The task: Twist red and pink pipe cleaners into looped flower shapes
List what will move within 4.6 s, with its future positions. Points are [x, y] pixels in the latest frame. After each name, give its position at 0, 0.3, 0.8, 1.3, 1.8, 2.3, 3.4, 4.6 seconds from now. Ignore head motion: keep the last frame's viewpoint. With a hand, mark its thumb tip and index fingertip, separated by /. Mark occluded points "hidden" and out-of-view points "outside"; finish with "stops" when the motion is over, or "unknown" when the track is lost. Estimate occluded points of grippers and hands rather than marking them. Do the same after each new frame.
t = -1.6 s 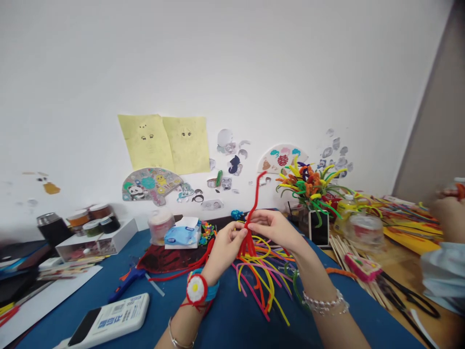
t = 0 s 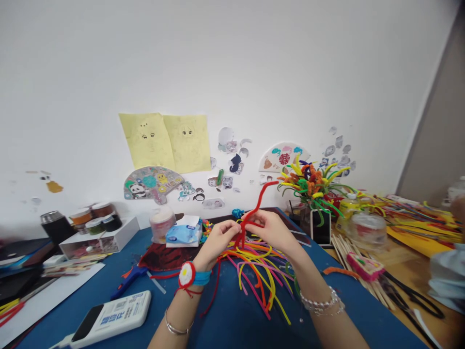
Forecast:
red pipe cleaner bundle: [242, 234] [242, 236] [243, 233] [246, 235] [252, 233] [248, 236] [244, 238] [242, 238]
left hand: [242, 227]/[243, 232] [243, 231]/[243, 231] [246, 231]/[243, 228] [244, 224]/[254, 231] [257, 240]/[264, 248] [250, 249]/[254, 256] [255, 242]/[254, 239] [239, 226]/[244, 234]
right hand: [248, 226]/[242, 220] [250, 226]/[244, 220] [247, 228]/[239, 225] [248, 223]/[243, 219] [250, 224]/[247, 226] [247, 222]/[244, 222] [243, 225]/[242, 233] [242, 219]/[239, 222]

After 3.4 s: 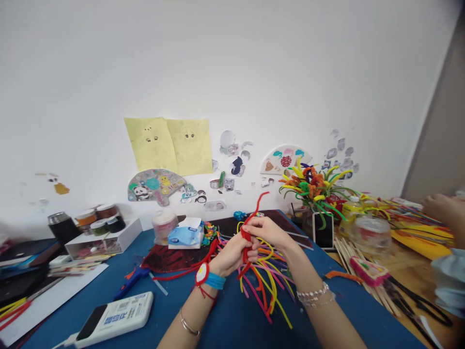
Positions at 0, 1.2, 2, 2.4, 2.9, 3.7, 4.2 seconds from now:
red pipe cleaner bundle: [246, 240] [243, 240] [242, 234] [245, 232] [248, 238] [242, 231] [245, 224]
left hand: [256, 244]/[256, 241] [240, 228]/[245, 236] [250, 231]/[251, 241] [246, 228]/[248, 239] [249, 233]/[260, 240] [240, 224]/[250, 235] [250, 229]/[250, 239]
right hand: [244, 228]/[244, 235] [243, 221]/[240, 224] [245, 217]/[241, 219] [247, 213]/[244, 216] [252, 220]/[247, 216] [245, 216]/[242, 211] [245, 212]/[238, 219]

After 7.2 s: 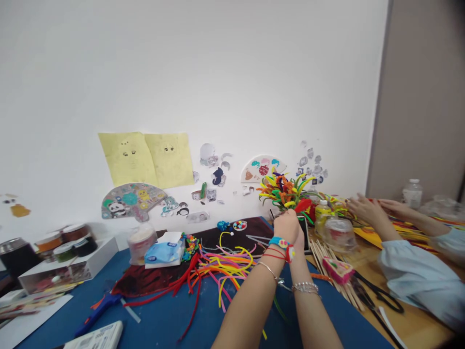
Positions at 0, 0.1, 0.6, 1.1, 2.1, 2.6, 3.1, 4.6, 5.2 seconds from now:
red pipe cleaner bundle: [302, 207] [303, 208] [286, 211] [256, 207] [217, 256] [211, 252] [206, 250] [210, 240] [200, 234]
left hand: [293, 218]/[292, 215] [292, 217]/[291, 214] [275, 207]/[276, 207] [250, 210]/[254, 213] [214, 244]/[217, 249] [202, 239]/[205, 244] [199, 244]/[201, 248] [207, 240]/[217, 240] [198, 233]/[205, 231]
right hand: [294, 218]/[289, 216] [295, 217]/[290, 214] [293, 210]/[290, 210] [268, 209]/[265, 206] [216, 260]/[221, 273] [209, 266]/[206, 257] [212, 250]/[215, 261] [223, 238]/[214, 235] [209, 238]/[203, 241]

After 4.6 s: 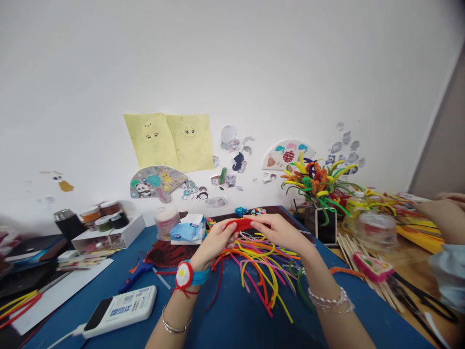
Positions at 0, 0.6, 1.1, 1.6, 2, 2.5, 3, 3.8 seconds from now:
red pipe cleaner bundle: [240, 224] [231, 216] [218, 222] [219, 224] [223, 222] [224, 225] [226, 231] [226, 252]
left hand: [239, 223]/[247, 225] [230, 216]/[235, 214] [214, 211]/[221, 209] [217, 212]/[224, 213] [226, 216]/[232, 219] [225, 217]/[232, 215] [224, 219]/[231, 230] [228, 246]/[233, 247]
right hand: [255, 223]/[244, 219] [240, 221]/[232, 224] [222, 230]/[224, 245] [228, 227]/[220, 235] [226, 230]/[225, 241] [225, 231]/[232, 246] [223, 238]/[223, 253] [231, 250]/[236, 258]

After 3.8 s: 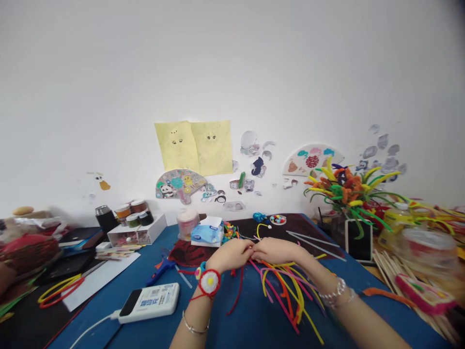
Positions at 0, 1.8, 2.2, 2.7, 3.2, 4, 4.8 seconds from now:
red pipe cleaner bundle: [251, 256] [257, 248] [265, 258] [250, 244] [253, 245] [253, 244] [262, 257]
left hand: [253, 251]/[258, 252] [251, 249]/[253, 241] [270, 255]/[273, 269] [251, 241]/[252, 254] [252, 244]/[256, 251] [246, 240]/[247, 253] [258, 261]/[262, 265]
right hand: [255, 254]/[260, 264] [265, 250]/[275, 259] [271, 261]/[276, 267] [257, 244]/[260, 246] [258, 241]/[258, 241] [256, 244]/[256, 243] [263, 252]/[264, 255]

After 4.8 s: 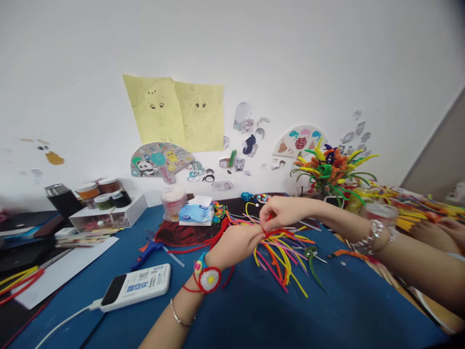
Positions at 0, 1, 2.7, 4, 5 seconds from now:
red pipe cleaner bundle: [267, 233] [276, 263] [252, 221] [254, 221] [269, 233]
left hand: [264, 236]/[266, 241] [269, 261]/[265, 273] [251, 221]/[254, 231] [250, 220]/[252, 231] [259, 241]/[261, 238]
right hand: [268, 228]/[267, 231] [275, 259]/[272, 262] [259, 235]/[254, 233] [260, 225]/[254, 224] [270, 237]/[264, 234]

